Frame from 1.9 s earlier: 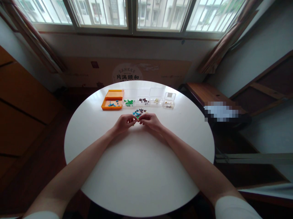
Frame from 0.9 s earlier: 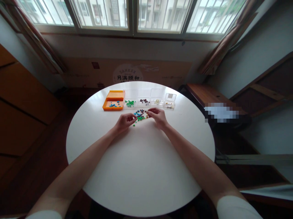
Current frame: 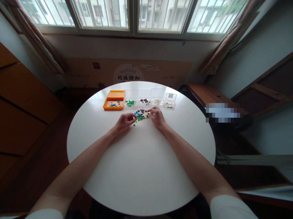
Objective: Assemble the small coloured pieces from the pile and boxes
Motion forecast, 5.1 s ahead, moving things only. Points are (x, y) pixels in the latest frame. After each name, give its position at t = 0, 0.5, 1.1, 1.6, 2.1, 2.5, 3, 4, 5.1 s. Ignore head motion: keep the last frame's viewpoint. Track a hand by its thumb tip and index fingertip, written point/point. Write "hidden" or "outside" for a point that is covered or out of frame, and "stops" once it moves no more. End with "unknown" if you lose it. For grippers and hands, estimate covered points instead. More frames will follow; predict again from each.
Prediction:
right hand: (152, 113)/(146, 112) (148, 114)/(146, 114) (147, 114)/(145, 113) (147, 114)/(145, 114) (147, 112)/(147, 113) (138, 117)/(139, 117) stops

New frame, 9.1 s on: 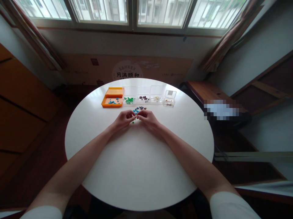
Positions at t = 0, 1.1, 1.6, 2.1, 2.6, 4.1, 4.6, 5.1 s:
left hand: (138, 117)/(135, 118) (138, 117)/(135, 119) (138, 117)/(135, 119) (138, 117)/(135, 119) (138, 117)/(135, 120) (137, 117)/(136, 118) (131, 116)/(135, 115) (128, 117)/(134, 114)

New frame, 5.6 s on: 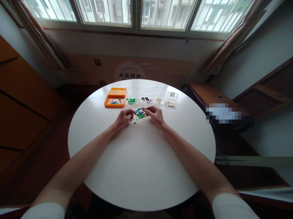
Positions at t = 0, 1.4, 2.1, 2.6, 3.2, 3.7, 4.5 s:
small cream and brown brick assembly: (144, 110) (145, 115) (144, 115) (144, 114) (140, 116) stops
left hand: (130, 117)/(136, 115) (130, 118)/(136, 116) (131, 118)/(136, 116) (133, 117)/(137, 115) (139, 119)/(138, 119) stops
right hand: (145, 110)/(146, 110) (147, 116)/(145, 116) (144, 116)/(144, 117) (144, 114)/(144, 115) (139, 117)/(140, 118) stops

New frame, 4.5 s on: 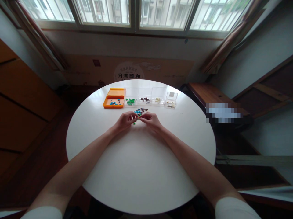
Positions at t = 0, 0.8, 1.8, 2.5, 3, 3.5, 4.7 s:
small cream and brown brick assembly: (139, 117) (139, 117) (139, 117) (172, 104) stops
small tan brick piece: hidden hidden hidden hidden hidden (144, 114) (138, 117)
right hand: (139, 118)/(139, 118) (139, 118)/(139, 118) (139, 118)/(140, 119) (173, 101)/(173, 101) (149, 112)/(146, 110) (146, 116)/(143, 115) (137, 118)/(138, 118)

